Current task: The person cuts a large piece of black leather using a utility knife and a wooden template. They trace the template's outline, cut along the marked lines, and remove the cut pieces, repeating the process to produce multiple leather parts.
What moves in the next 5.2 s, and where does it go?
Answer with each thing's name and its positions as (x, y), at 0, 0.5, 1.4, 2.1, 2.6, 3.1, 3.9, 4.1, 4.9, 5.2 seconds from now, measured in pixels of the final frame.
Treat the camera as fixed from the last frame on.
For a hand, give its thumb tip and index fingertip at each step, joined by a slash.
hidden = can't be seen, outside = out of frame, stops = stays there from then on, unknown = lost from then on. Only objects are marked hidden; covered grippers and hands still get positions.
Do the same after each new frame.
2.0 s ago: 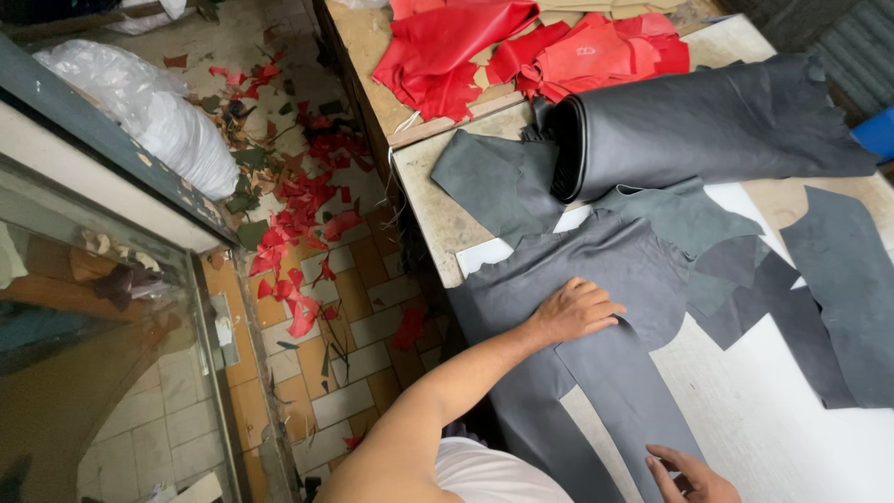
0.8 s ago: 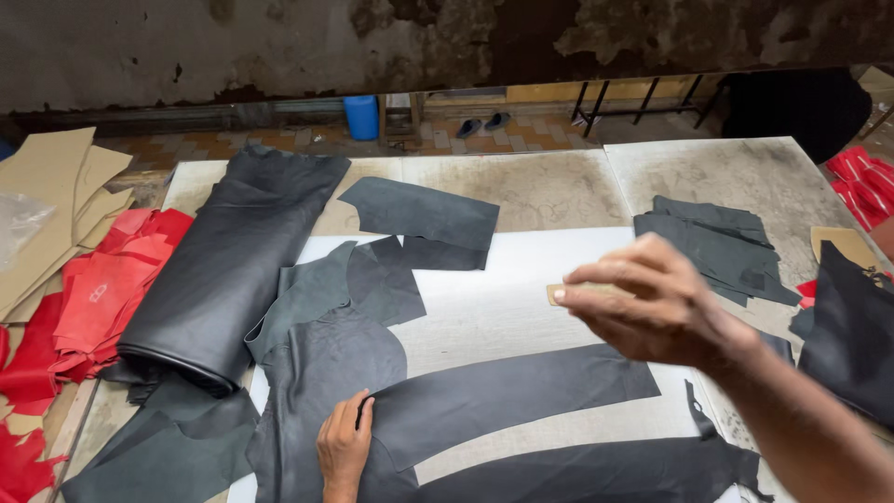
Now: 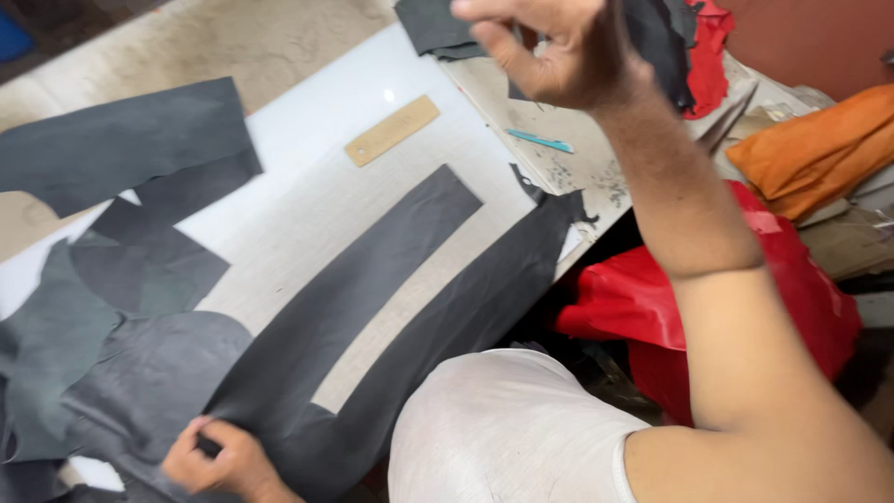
long black leather panel: (349, 293) (364, 293) (350, 302) (357, 289) (402, 311) (396, 306) (321, 256) (322, 257) (322, 262) (337, 266)
small silver marking pen: hidden hidden hidden hidden hidden hidden (309, 255) (300, 268) (322, 212) (446, 177)
glossy black leather piece: (657, 49) (657, 49) (713, 62) (638, 20) stops
left hand: (208, 419)/(203, 417) (231, 416)/(226, 403) (218, 412)/(211, 395) (228, 413)/(222, 394) (243, 368)/(237, 356) (258, 398)/(245, 387) (193, 364)/(160, 366) (197, 368)/(167, 365) (209, 367)/(181, 366) (203, 379)/(184, 378)
right hand: (497, 37)/(487, 26) (608, 114)/(612, 90) (715, 87)/(731, 60) (547, 258)/(550, 228) (581, 199)/(586, 184) outside (305, 260)/(297, 256) (308, 268)/(298, 268) (324, 213)/(320, 205) (422, 167)/(430, 168)

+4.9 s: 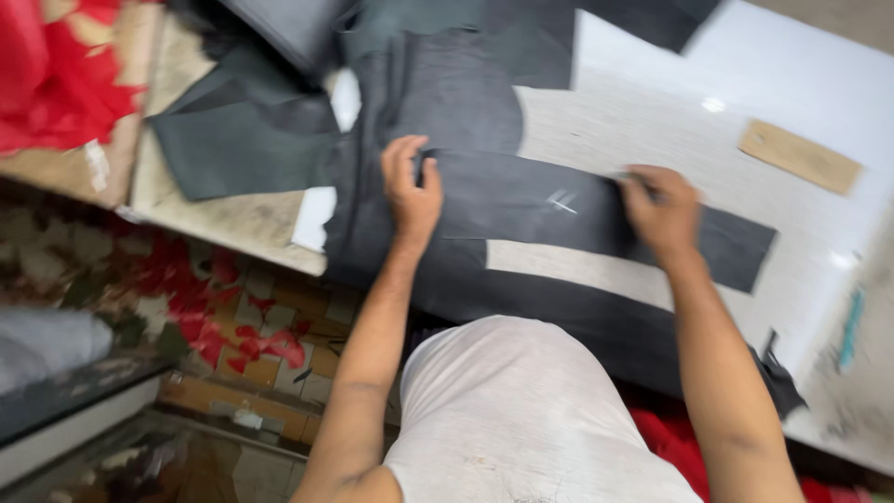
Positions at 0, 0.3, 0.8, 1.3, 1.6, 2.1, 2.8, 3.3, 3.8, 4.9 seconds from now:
long black leather panel: (580, 210) (575, 214) (562, 176) (694, 86) (742, 24) stops
large black leather hide: (461, 279) (461, 279) (461, 279) (461, 279) (461, 279) (461, 279) (505, 209) (533, 193) (622, 133) (596, 151)
small silver marking pen: (624, 176) (714, 267) (773, 269) outside hidden hidden hidden hidden hidden hidden
left hand: (426, 164)/(419, 144) (423, 173)/(420, 160) (477, 52)/(470, 40) outside (587, 29)/(604, 0) (434, 0)/outside (451, 68)/(447, 52) outside outside (350, 154)/(331, 151)
right hand: (626, 179)/(631, 171) (715, 240)/(713, 245) (758, 247)/(760, 265) outside unknown

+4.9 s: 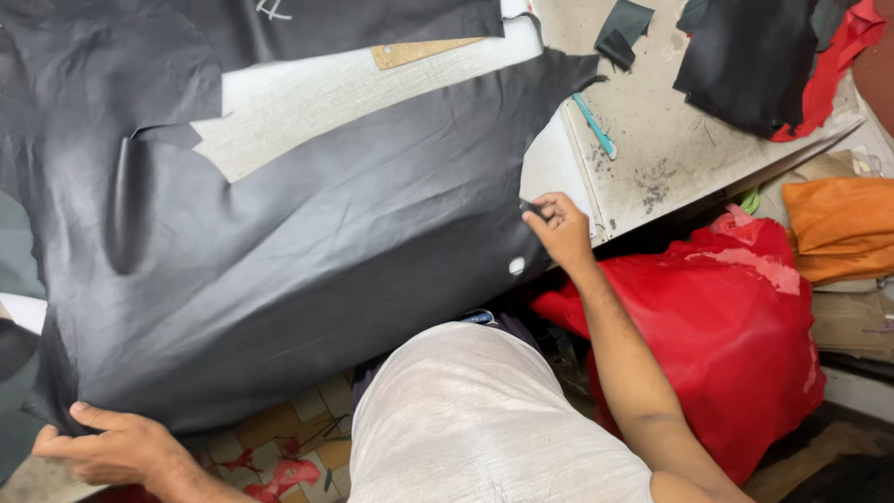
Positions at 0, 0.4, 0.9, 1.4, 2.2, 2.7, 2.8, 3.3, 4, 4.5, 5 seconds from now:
long black leather panel: (321, 22) (321, 22) (321, 22) (321, 22) (321, 22) outside outside (79, 267) outside outside outside
large black leather hide: (258, 245) (265, 273) stops
gray-green leather template: (14, 245) (14, 245) (14, 245) (14, 245) (14, 245) (14, 245) (14, 245) (7, 229) outside outside (188, 299)
teal utility knife: (595, 126) (595, 126) (595, 126) (628, 152) (609, 95) stops
left hand: (92, 414)/(71, 428) (157, 381)/(113, 391) (502, 175)/(454, 130) (560, 184)/(515, 117) (335, 88)/(328, 54) outside outside (9, 369)/outside outside outside (70, 322)/outside
right hand: (528, 216)/(537, 204) (514, 239)/(520, 224) (557, 147)/(569, 131) (579, 120)/(608, 85) (615, 124)/(613, 116) (586, 166)/(587, 157) (525, 202)/(522, 193) (348, 356)/(314, 318) outside (408, 204)/(399, 182) (372, 314)/(351, 276)

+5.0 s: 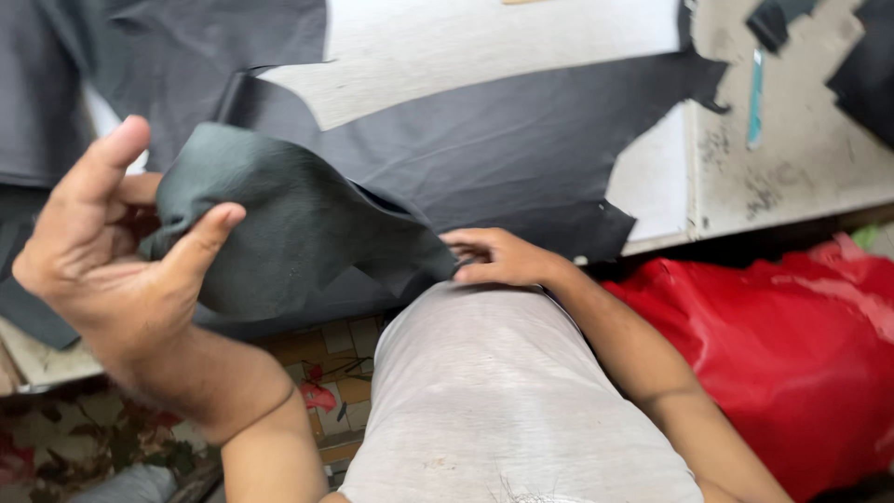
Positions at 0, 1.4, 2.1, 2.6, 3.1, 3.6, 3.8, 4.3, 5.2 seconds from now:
gray-green leather template: (286, 224) (435, 237) (471, 158) (455, 140) (452, 146) (465, 147) (457, 150) (435, 173) (435, 173)
teal utility knife: (756, 98) (756, 98) (756, 98) (756, 98) (756, 98) (756, 98) (756, 98) (756, 98) (531, 79)
left hand: (221, 210)/(129, 138) (392, 293)/(362, 275) (369, 228)/(354, 192) (328, 202)/(294, 166) (333, 194)/(300, 165) (392, 190)/(354, 134) (392, 194)/(354, 138) (392, 194)/(354, 139) (331, 236)/(295, 225)
right hand: (456, 275)/(438, 235) (485, 239)/(468, 221) (553, 176)/(558, 134) (543, 164)/(553, 129) (550, 164)/(560, 129) (560, 177)/(578, 135) (560, 177)/(578, 137) (595, 163)/(612, 131) (539, 80)/(541, 55)

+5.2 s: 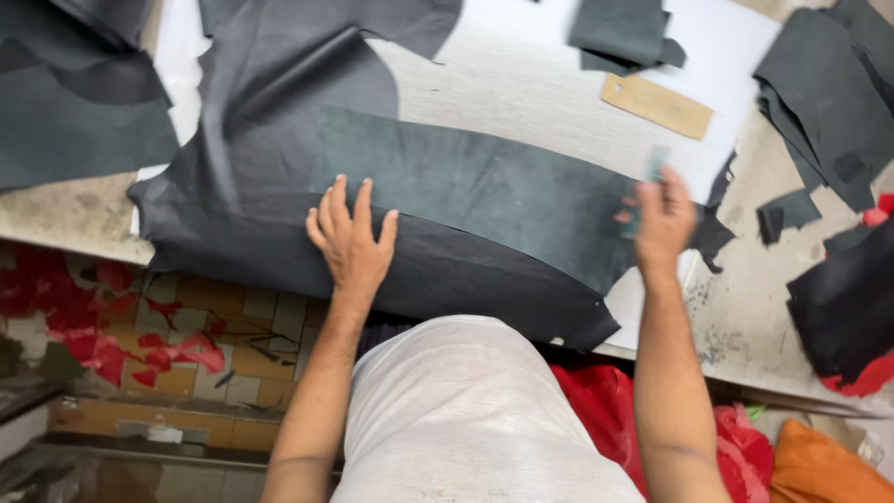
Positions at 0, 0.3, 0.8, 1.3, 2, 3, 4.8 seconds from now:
teal utility knife: (645, 193) (352, 176) (273, 171) (308, 100) (318, 102) (603, 255) (372, 204)
left hand: (393, 217)/(367, 188) (370, 227)/(335, 201) (361, 226)/(328, 202) (359, 225)/(330, 202) (383, 185)/(327, 147) (392, 180)/(356, 136) unknown
right hand: (648, 197)/(658, 177) (366, 185)/(347, 163) (283, 189)/(266, 194) (330, 120)/(293, 130) (331, 105)/(306, 110) (576, 246)/(593, 228) (385, 209)/(367, 206)

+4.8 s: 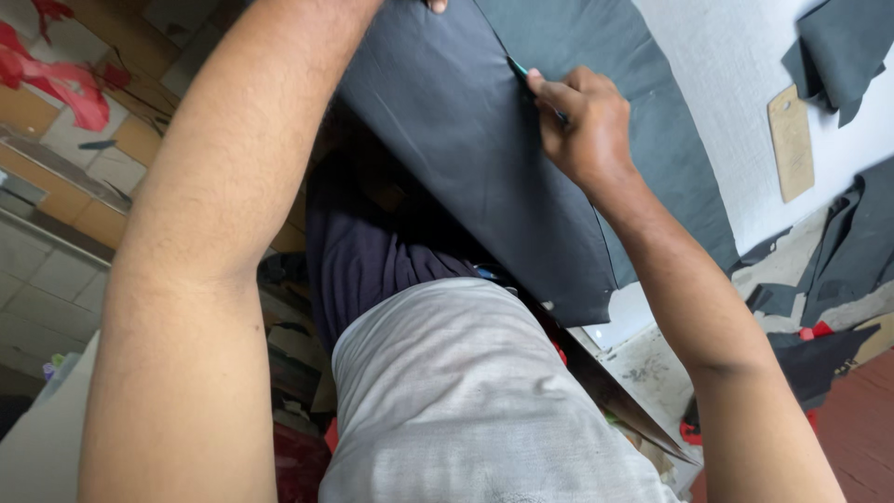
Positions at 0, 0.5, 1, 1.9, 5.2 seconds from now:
teal utility knife: (531, 81) (549, 114) (600, 137) (673, 298) (669, 320)
right hand: (540, 96)/(526, 80) (559, 127)/(547, 115) (606, 151)/(600, 135) (664, 299)/(684, 285) (663, 314)/(683, 312)

